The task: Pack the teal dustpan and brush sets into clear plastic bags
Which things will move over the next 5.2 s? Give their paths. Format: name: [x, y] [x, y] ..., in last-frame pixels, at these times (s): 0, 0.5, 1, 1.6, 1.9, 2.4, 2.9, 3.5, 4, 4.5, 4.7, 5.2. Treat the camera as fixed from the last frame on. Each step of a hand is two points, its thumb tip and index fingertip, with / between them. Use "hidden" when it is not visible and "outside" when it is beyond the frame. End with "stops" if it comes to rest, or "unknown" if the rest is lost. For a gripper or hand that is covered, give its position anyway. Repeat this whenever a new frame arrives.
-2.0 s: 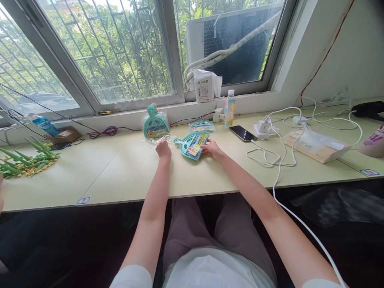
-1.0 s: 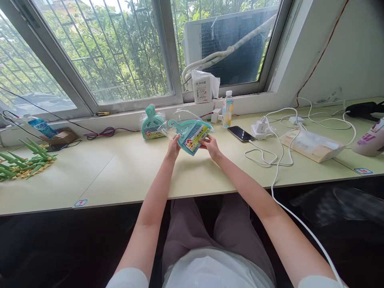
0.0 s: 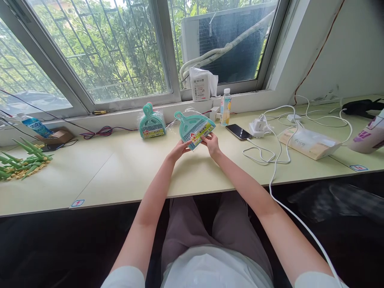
teal dustpan and brush set: [195, 129] [189, 138] [190, 140] [189, 139] [187, 140] [187, 141] [188, 138] [190, 132] [196, 129] [196, 129] [195, 129] [193, 128]
clear plastic bag: [190, 126] [184, 134] [186, 136] [185, 137] [184, 139] [184, 139] [185, 136] [188, 131] [195, 128] [196, 128] [194, 128] [192, 127]
left hand: [193, 140]/[193, 135] [185, 136]/[182, 130] [190, 141]/[192, 134] [191, 144]/[195, 134] [191, 144]/[194, 133] [191, 143]/[193, 132] [195, 142]/[196, 130] [197, 145]/[203, 133] [184, 133]/[171, 127] [184, 132]/[190, 129] [186, 133]/[192, 131] [182, 131]/[193, 130]
right hand: [200, 134]/[204, 133] [193, 141]/[197, 137] [192, 142]/[195, 137] [193, 142]/[196, 138] [193, 144]/[195, 139] [192, 144]/[194, 138] [193, 141]/[196, 137] [197, 138]/[200, 135] [202, 134]/[205, 132] stops

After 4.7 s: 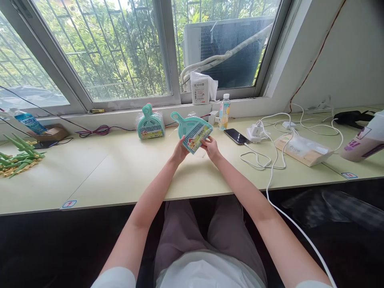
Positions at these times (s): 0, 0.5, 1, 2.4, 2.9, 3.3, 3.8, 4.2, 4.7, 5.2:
clear plastic bag: [193, 131] [192, 130] [195, 131] [195, 137] [192, 139] [196, 134] [200, 128] stops
teal dustpan: [150, 125] [150, 125] [150, 125] [150, 125] [150, 125] [150, 125] [150, 125] [150, 125] [152, 129] [182, 134]
teal hand brush with blue bristles: hidden hidden hidden hidden hidden hidden hidden [149, 126] [153, 129] [183, 134]
colorful label card: hidden hidden hidden hidden hidden hidden hidden [152, 134] [155, 138] [188, 137]
clear plastic bag: hidden hidden hidden hidden hidden hidden hidden [149, 126] [152, 129] [182, 134]
left hand: [185, 135]/[191, 134] [181, 133]/[192, 133] [193, 145]/[195, 140] [188, 145]/[190, 145] [187, 148]/[184, 143] [190, 149]/[184, 139] [185, 149]/[178, 139] [153, 140]/[145, 137] [144, 135]/[142, 138] [177, 137]/[178, 138]
right hand: [199, 138]/[203, 136] [199, 137]/[202, 135] [201, 136]/[202, 136] [204, 139]/[207, 136] [200, 147]/[206, 138] unknown

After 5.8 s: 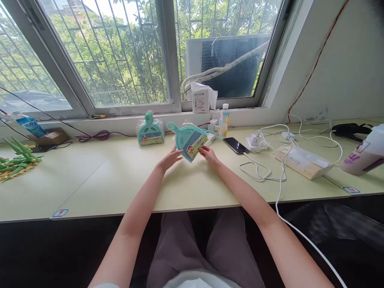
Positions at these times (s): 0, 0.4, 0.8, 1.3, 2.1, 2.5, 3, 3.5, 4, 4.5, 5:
teal dustpan: [189, 139] [193, 146] [204, 140] [192, 148] [196, 164] [197, 164] [183, 160] [174, 156] stops
teal hand brush with blue bristles: [191, 141] [195, 146] [206, 140] [193, 148] [195, 165] [196, 164] [229, 149] [210, 167] stops
colorful label card: [197, 146] [200, 146] [211, 142] [198, 148] [238, 144] stops
clear plastic bag: [188, 139] [187, 143] [139, 138] [129, 157] stops
left hand: [183, 150]/[186, 144] [180, 149]/[182, 150] [139, 155]/[132, 154] [187, 149]/[187, 148] [188, 148]/[188, 155] [189, 146]/[188, 154] [173, 150]/[175, 154] [161, 147]/[165, 148] [207, 148]/[207, 137] [199, 140]/[186, 134] [197, 145]/[189, 132]
right hand: [197, 146]/[199, 148] [201, 147]/[205, 144] [211, 144]/[214, 141] [199, 151]/[199, 150] [189, 153]/[192, 151] [197, 147]/[198, 153] [232, 134]/[226, 144] [215, 144]/[215, 152] [211, 143]/[208, 140] [210, 137]/[210, 129] [204, 143]/[206, 137]

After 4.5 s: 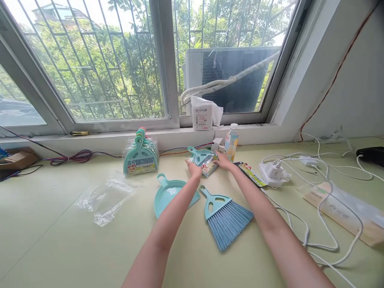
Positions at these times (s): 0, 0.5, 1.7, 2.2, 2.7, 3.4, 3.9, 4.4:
teal dustpan and brush set: [204, 161] [204, 166] [189, 142] [190, 142] [189, 144] [191, 148] stops
clear plastic bag: [204, 161] [204, 166] [189, 142] [190, 142] [189, 144] [191, 148] stops
teal dustpan: [170, 197] [170, 197] [170, 197] [170, 197] [170, 197] [170, 197] [182, 196] [191, 210]
teal hand brush with blue bristles: [223, 216] [223, 216] [223, 216] [223, 216] [223, 216] [223, 216] [227, 241] [231, 233]
left hand: [202, 168]/[186, 158] [201, 178]/[191, 158] unknown
right hand: [215, 162]/[214, 152] [210, 174]/[211, 164] [201, 149]/[201, 139] [199, 149]/[203, 139] [198, 148]/[205, 139] [213, 182]/[213, 180] [212, 209]/[221, 204] [217, 218]/[219, 212]

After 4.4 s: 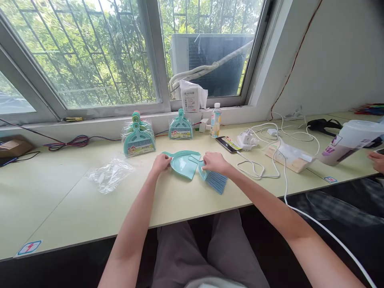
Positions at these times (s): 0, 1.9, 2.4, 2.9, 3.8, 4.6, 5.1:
teal dustpan: [184, 162] [186, 152] [189, 149] [190, 150] [193, 154] [180, 154] [181, 149]
teal hand brush with blue bristles: [212, 176] [186, 154] [187, 154] [187, 155] [191, 153] [180, 155] [180, 148]
colorful label card: [231, 143] [230, 143] [228, 142] [226, 141] [185, 170] [184, 165] [184, 159]
left hand: [172, 158]/[171, 164] [178, 154]/[177, 150] [179, 152]/[179, 150] [179, 153]/[179, 152] [179, 156]/[179, 157] [179, 158]/[176, 153] [176, 156]/[169, 149]
right hand: [202, 168]/[204, 165] [226, 135]/[229, 132] unknown

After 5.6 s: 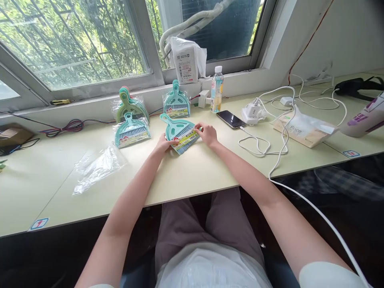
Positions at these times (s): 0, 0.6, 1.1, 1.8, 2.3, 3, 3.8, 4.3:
teal dustpan: [181, 134] [181, 129] [182, 127] [188, 127] [191, 127] [189, 126] [183, 130] [178, 135]
teal hand brush with blue bristles: [181, 133] [183, 129] [184, 127] [189, 127] [192, 127] [191, 125] [184, 129] [179, 134]
colorful label card: [186, 140] [188, 131] [190, 130] [196, 128] [197, 127] [197, 126] [190, 129] [186, 134]
clear plastic bag: [99, 167] [99, 167] [99, 167] [99, 167] [91, 167] [145, 142] [157, 125] [167, 133]
left hand: [181, 142]/[175, 135] [183, 136]/[175, 131] [186, 139]/[176, 131] [165, 130]/[159, 125] [116, 151]/[112, 146] [166, 141]/[163, 128] [160, 132]/[161, 126] [174, 136]/[174, 123]
right hand: [194, 129]/[194, 128] [189, 131]/[194, 125] [191, 125]/[196, 124] [194, 128]/[199, 123] [196, 128]/[202, 123] [195, 126]/[200, 120] [187, 130]/[192, 124] [182, 135]/[185, 132]

